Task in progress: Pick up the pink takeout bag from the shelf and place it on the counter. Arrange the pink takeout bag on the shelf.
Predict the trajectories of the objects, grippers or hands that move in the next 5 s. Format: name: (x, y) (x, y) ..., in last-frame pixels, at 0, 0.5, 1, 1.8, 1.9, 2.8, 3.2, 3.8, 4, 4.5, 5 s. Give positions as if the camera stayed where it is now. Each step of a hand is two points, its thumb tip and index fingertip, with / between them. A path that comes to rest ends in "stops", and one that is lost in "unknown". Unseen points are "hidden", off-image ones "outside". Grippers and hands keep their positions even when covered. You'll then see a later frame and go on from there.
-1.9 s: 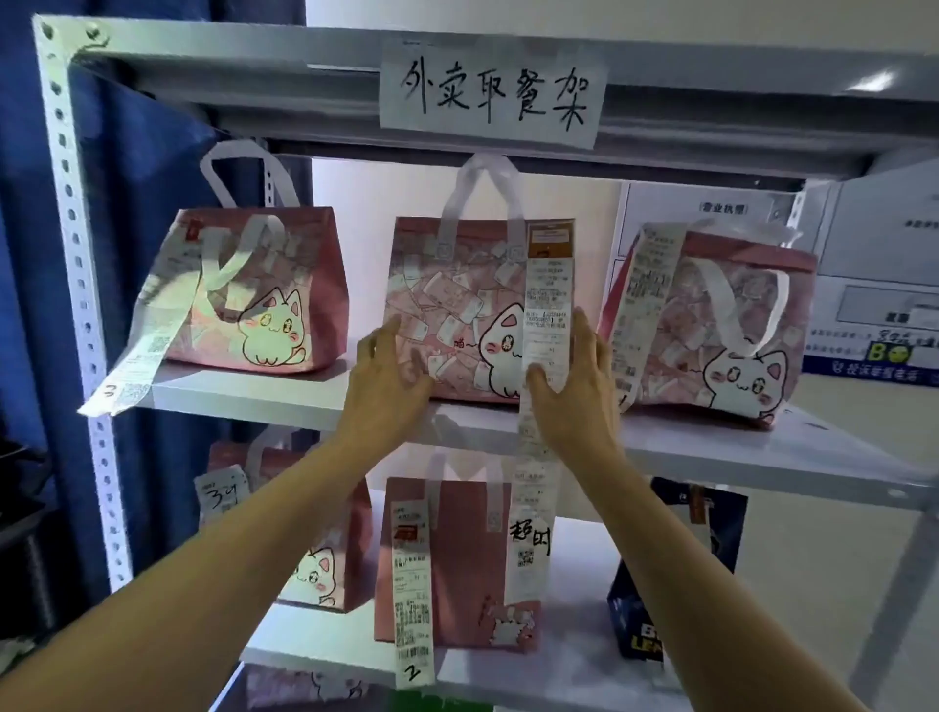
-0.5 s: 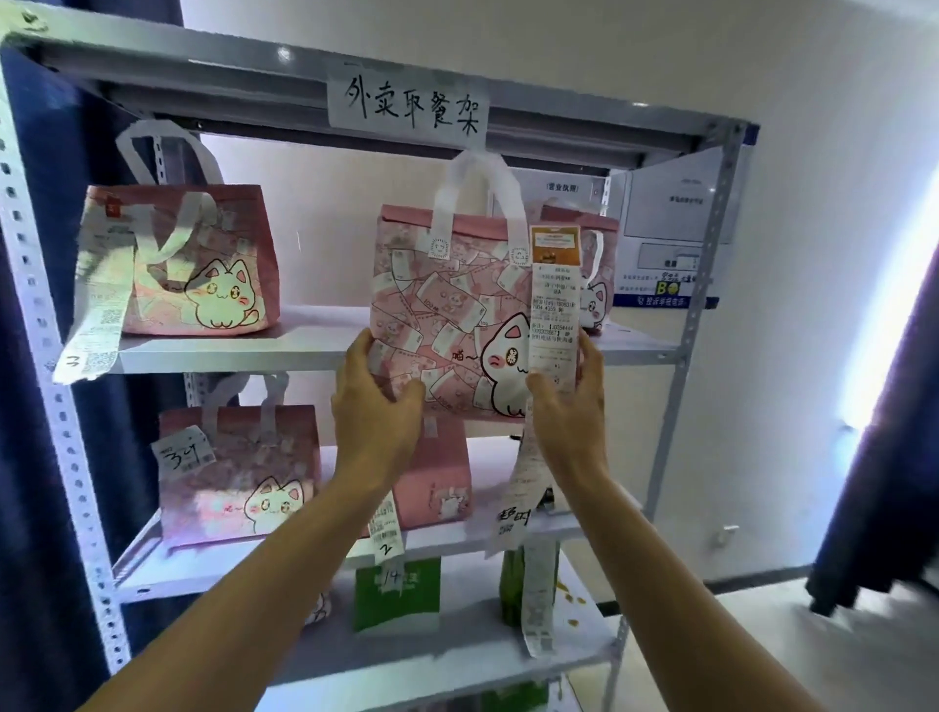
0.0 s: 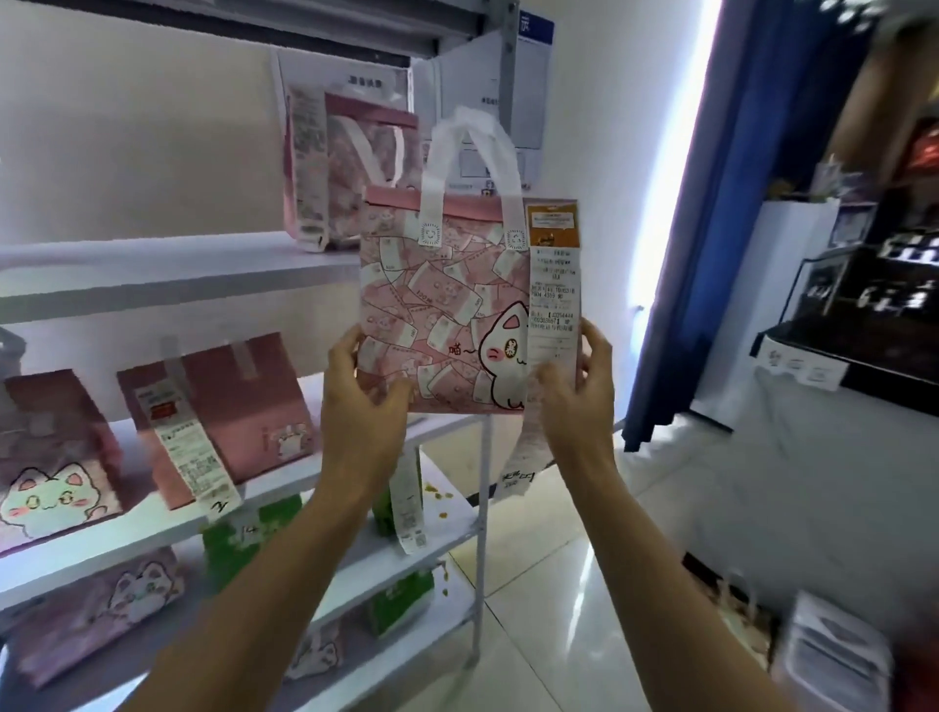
pink cat takeout bag with orange sticker and long receipt: (467, 302) (731, 345) (831, 351) (842, 301) (847, 298) (852, 292) (848, 292) stops
left hand: (413, 373)/(377, 323) (659, 390)/(634, 352) (767, 380)/(749, 351) (784, 317)/(779, 305) (789, 315)/(784, 304) (802, 313)/(800, 302) (796, 319)/(795, 307) (798, 319)/(801, 303) (801, 317)/(808, 307) (771, 325)/(776, 322) (706, 342)/(704, 339)
right hand: (554, 363)/(584, 321) (794, 398)/(826, 365) (902, 397)/(915, 377) (891, 339)/(901, 328) (892, 336)/(901, 326) (875, 331)/(885, 323) (871, 328)/(884, 327) (882, 329)/(908, 320) (874, 327)/(895, 318) (810, 326)/(813, 318) (731, 340)/(728, 332)

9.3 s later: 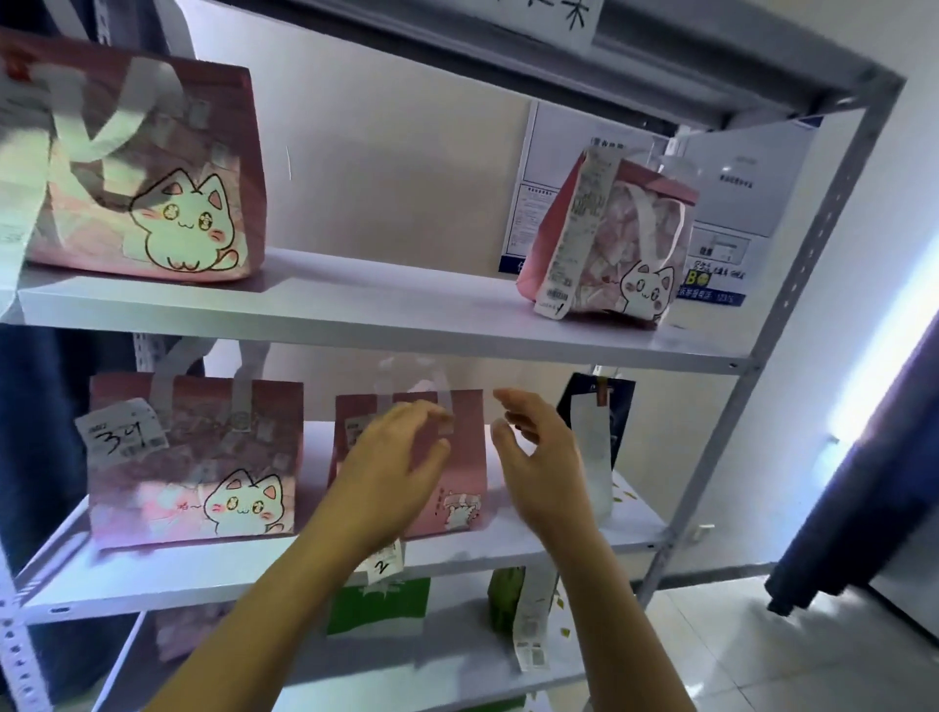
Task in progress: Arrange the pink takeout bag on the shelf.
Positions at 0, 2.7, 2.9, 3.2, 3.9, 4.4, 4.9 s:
pink cat takeout bag with red sticker: (132, 161) hidden hidden (257, 192) (379, 213) (333, 206) (357, 194)
pink cat takeout bag with barcode receipt: (613, 239) hidden hidden (556, 232) (596, 246) (552, 240) (548, 271)

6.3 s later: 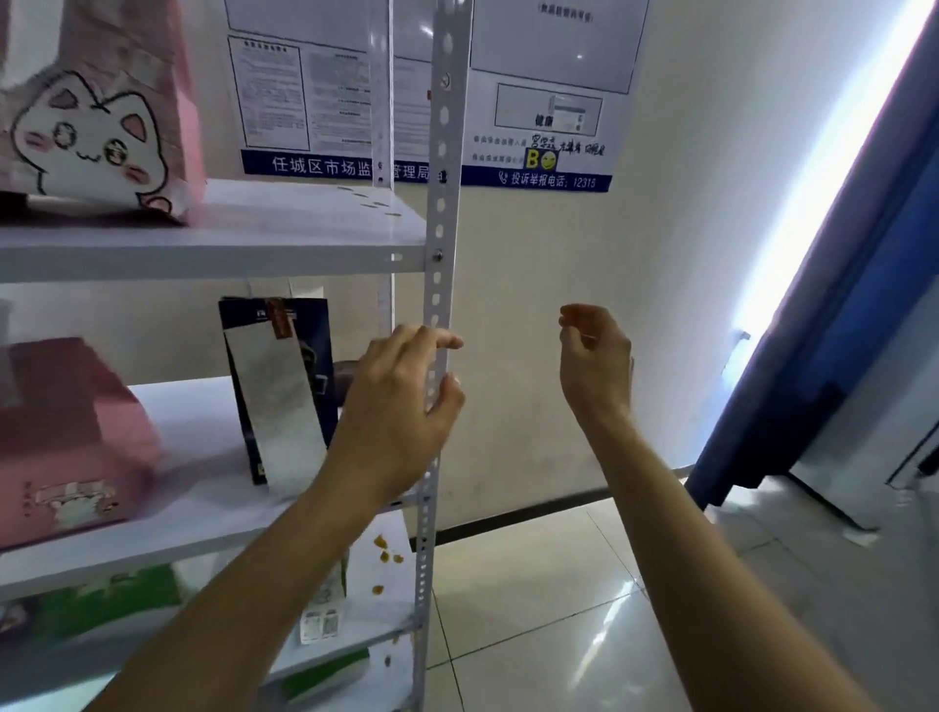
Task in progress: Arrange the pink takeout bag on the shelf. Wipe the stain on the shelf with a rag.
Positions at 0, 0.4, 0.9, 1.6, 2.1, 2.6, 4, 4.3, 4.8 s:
dark gray rag: (346, 379) (346, 379) (346, 379) (346, 379) (341, 400) (342, 401) (286, 194) (332, 217) (321, 229)
left hand: (461, 376)/(466, 347) (534, 382)/(532, 363) (524, 364)/(517, 350) (454, 365)/(443, 355) (445, 350)/(435, 341) (474, 304)/(462, 294) (474, 243)/(459, 188) (433, 256)/(428, 200) (448, 272)/(427, 229)
right hand: (574, 329)/(566, 309) (584, 350)/(575, 336) (542, 336)/(535, 327) (430, 346)/(418, 343) (377, 386)/(351, 362) (376, 390)/(351, 379) (344, 172)/(323, 185) (394, 171)/(353, 188) (377, 190)/(347, 204)

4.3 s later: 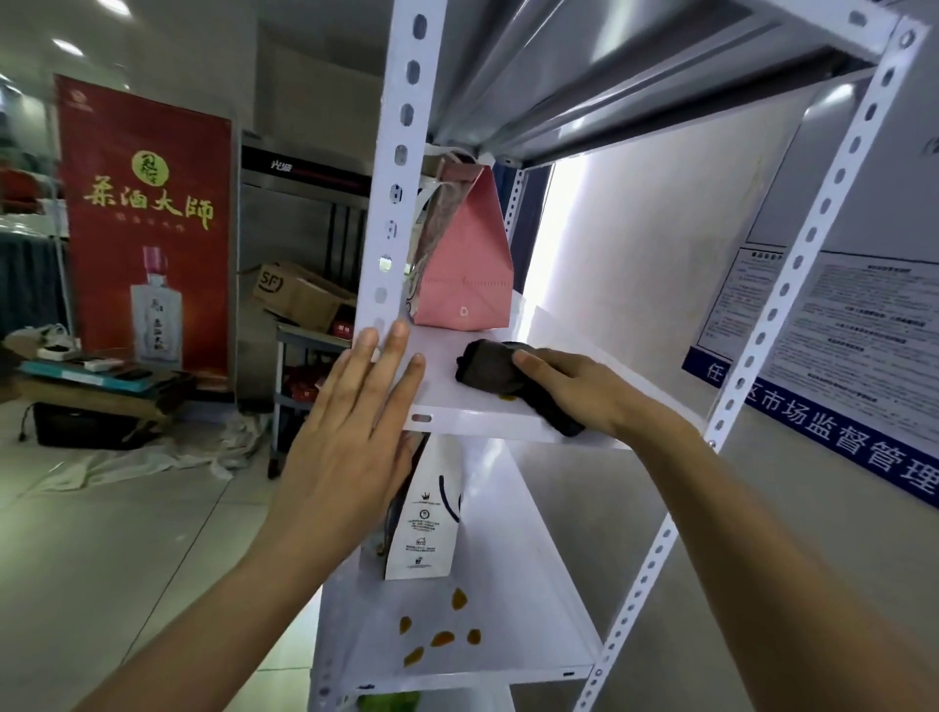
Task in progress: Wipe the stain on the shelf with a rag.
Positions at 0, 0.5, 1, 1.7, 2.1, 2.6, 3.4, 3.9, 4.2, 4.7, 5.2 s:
dark gray rag: (514, 379) (502, 384) (518, 377) (475, 362) (529, 383) (584, 373) (537, 383) (622, 421) (593, 548) (500, 601) (425, 630)
left hand: (405, 424)/(402, 353) (417, 463)/(427, 397) (424, 459)/(428, 401) (421, 464)/(431, 402) (425, 465)/(433, 405) (426, 463)/(432, 403) (419, 462)/(434, 409) (413, 467)/(431, 407) (414, 472)/(429, 402) (371, 676)/(382, 627) (367, 653)/(368, 587)
right hand: (520, 348)/(505, 352) (498, 359)/(486, 361) (521, 361)/(511, 359) (473, 350)/(464, 341) (534, 368)/(527, 360) (587, 368)/(592, 379) (540, 373)/(538, 369) (645, 452)/(628, 456) (613, 561)/(600, 551) (489, 617)/(488, 588) (412, 646)/(412, 619)

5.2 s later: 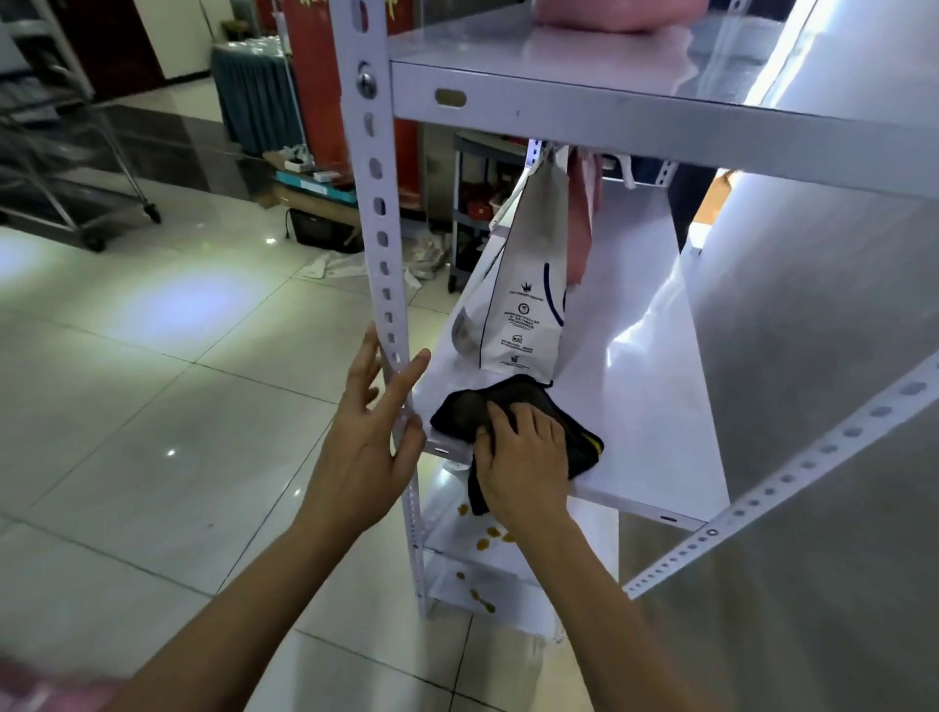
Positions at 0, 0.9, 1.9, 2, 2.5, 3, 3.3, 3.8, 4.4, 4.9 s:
dark gray rag: (514, 426) (583, 434) (552, 463) (510, 466) (494, 443) (606, 442) (616, 476) (576, 592) (572, 537) (500, 563)
left hand: (419, 416)/(425, 355) (420, 426)/(416, 362) (412, 445)/(404, 376) (411, 444)/(404, 376) (415, 450)/(410, 383) (457, 485)/(465, 428) (447, 504)/(457, 446) (431, 611)/(445, 553) (437, 641)/(448, 582) (437, 612)/(436, 555)
right hand: (487, 432)/(497, 410) (554, 420)/(573, 397) (515, 471)/(519, 437) (482, 481)/(479, 448) (485, 447)/(478, 421) (552, 445)/(590, 404) (584, 480)/(595, 452) (583, 612)/(586, 585) (579, 544)/(586, 521) (488, 571)/(495, 544)

